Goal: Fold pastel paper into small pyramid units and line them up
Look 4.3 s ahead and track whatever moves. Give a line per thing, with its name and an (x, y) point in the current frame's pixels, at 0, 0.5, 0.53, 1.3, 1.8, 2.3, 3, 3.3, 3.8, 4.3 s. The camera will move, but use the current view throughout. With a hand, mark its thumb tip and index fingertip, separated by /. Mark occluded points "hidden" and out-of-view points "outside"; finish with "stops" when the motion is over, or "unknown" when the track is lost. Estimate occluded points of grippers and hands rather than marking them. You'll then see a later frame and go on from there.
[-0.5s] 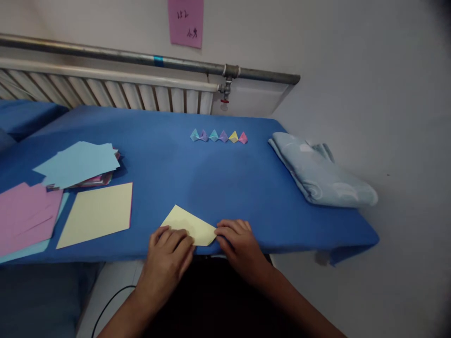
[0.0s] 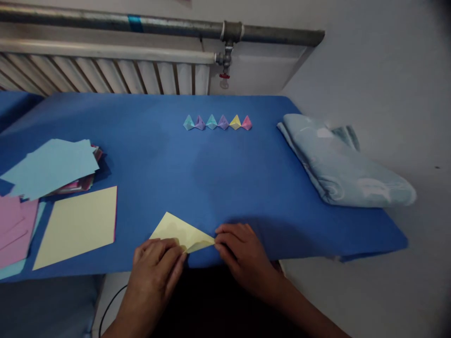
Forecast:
folded yellow paper: (180, 233) (181, 231) (181, 231) (181, 229) (180, 230) (179, 227) (171, 235) (171, 238) (176, 236) (189, 278)
left hand: (182, 255)/(187, 250) (184, 250)/(185, 248) (184, 250)/(185, 248) (183, 242)/(186, 247) (182, 244)/(181, 249) (186, 253)/(203, 245) (162, 280)/(179, 259) (162, 282)/(177, 260) (190, 265)/(198, 250) (177, 273)/(179, 268)
right hand: (218, 241)/(214, 244) (218, 239)/(215, 241) (218, 239)/(216, 241) (218, 235)/(217, 241) (220, 234)/(220, 237) (221, 233)/(217, 234) (196, 236)/(189, 241) (198, 237)/(189, 242) (223, 229)/(219, 230) (200, 276)/(196, 234)

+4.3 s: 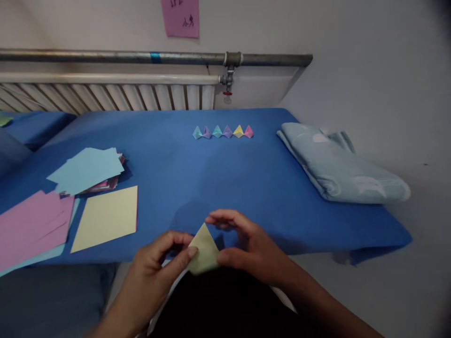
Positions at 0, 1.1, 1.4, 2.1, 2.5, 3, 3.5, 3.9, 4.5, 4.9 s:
folded yellow paper: (204, 252) (214, 232) (221, 225) (219, 217) stops
left hand: (194, 248)/(195, 246) (204, 249)/(212, 237) (214, 238)/(219, 234) (214, 231)/(218, 231) (215, 228)/(219, 229) (217, 225)/(221, 228) (215, 220)/(219, 225) (217, 219)/(218, 226) (218, 218)/(220, 226) (208, 223)/(225, 221)
right hand: (214, 248)/(209, 217) (230, 254)/(221, 251) (243, 233)/(234, 230) (244, 224)/(240, 225) (245, 226)/(240, 225) (243, 224)/(241, 225) (243, 223)/(243, 225) (243, 222)/(243, 225) (244, 221)/(243, 226) (246, 223)/(248, 222)

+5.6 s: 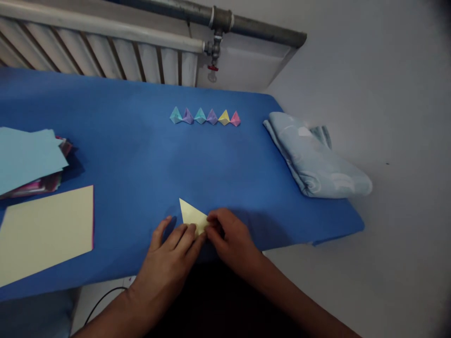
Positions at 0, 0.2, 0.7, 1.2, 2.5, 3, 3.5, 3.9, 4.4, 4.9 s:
folded yellow paper: (194, 217) (194, 220) (197, 224) (190, 223) (193, 231) (171, 258) (163, 289) (166, 301) (168, 305) (169, 305)
left hand: (185, 244)/(205, 232) (177, 258)/(196, 240) (174, 262)/(194, 243) (177, 262)/(194, 243) (167, 262)/(170, 237) (159, 272)/(162, 243) (158, 281)/(163, 262) (162, 283)/(164, 267) (164, 286)/(166, 270) (166, 285)/(168, 271)
right hand: (211, 225)/(207, 222) (205, 231)/(204, 224) (222, 225)/(222, 217) (191, 266)/(190, 234) (211, 248)/(204, 231) (199, 280)/(184, 262) (177, 298)/(175, 281) (168, 310)/(170, 283) stops

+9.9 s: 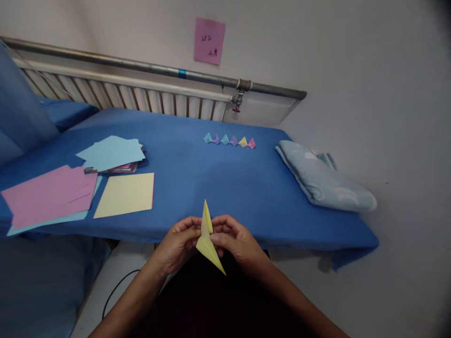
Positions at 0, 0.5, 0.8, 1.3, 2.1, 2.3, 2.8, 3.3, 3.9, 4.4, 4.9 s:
folded yellow paper: (206, 239) (207, 238) (207, 241) (205, 246) (205, 246) (206, 247) (207, 247) (214, 244) (219, 225) (218, 221) (221, 224)
left hand: (206, 228)/(205, 225) (204, 225)/(206, 224) (209, 226)/(210, 231) (212, 229)/(210, 237) (213, 229)/(215, 237) (212, 232)/(213, 238) (214, 231)/(218, 233) (216, 232)/(220, 231) (216, 230)/(216, 207) (206, 220)/(211, 202) (211, 222)/(215, 208)
right hand: (210, 235)/(210, 224) (211, 234)/(210, 226) (209, 237)/(210, 227) (207, 239)/(210, 226) (211, 237)/(213, 225) (209, 240)/(213, 226) (211, 240)/(213, 223) (218, 236)/(215, 215) (225, 224)/(219, 226) (226, 220)/(220, 215) (225, 219)/(218, 210)

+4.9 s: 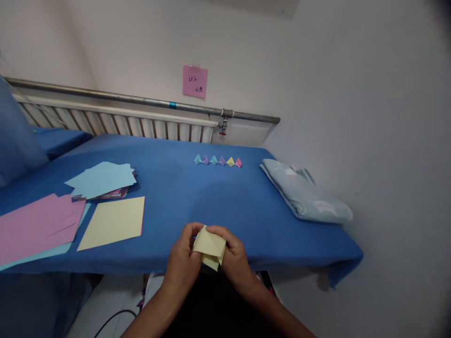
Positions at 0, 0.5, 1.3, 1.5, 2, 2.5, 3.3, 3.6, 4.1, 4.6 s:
folded yellow paper: (210, 246) (215, 250) (203, 248) (208, 253) (205, 253) (205, 255) (206, 255) (208, 258) (204, 261) (203, 263)
left hand: (200, 244)/(204, 229) (206, 262)/(207, 245) (196, 249)/(195, 232) (199, 253)/(201, 234) (202, 257)/(206, 240) (203, 257)/(206, 240) (193, 254)/(195, 253) (194, 257)/(194, 256) (192, 256)/(193, 251) (189, 251)/(189, 252)
right hand: (213, 240)/(206, 232) (218, 246)/(215, 237) (229, 255)/(216, 250) (229, 248)/(221, 242) (215, 252)/(209, 249) (214, 251)/(211, 254) (214, 262)/(212, 258) (208, 261)/(206, 250) (204, 256)/(203, 258) (211, 257)/(208, 258)

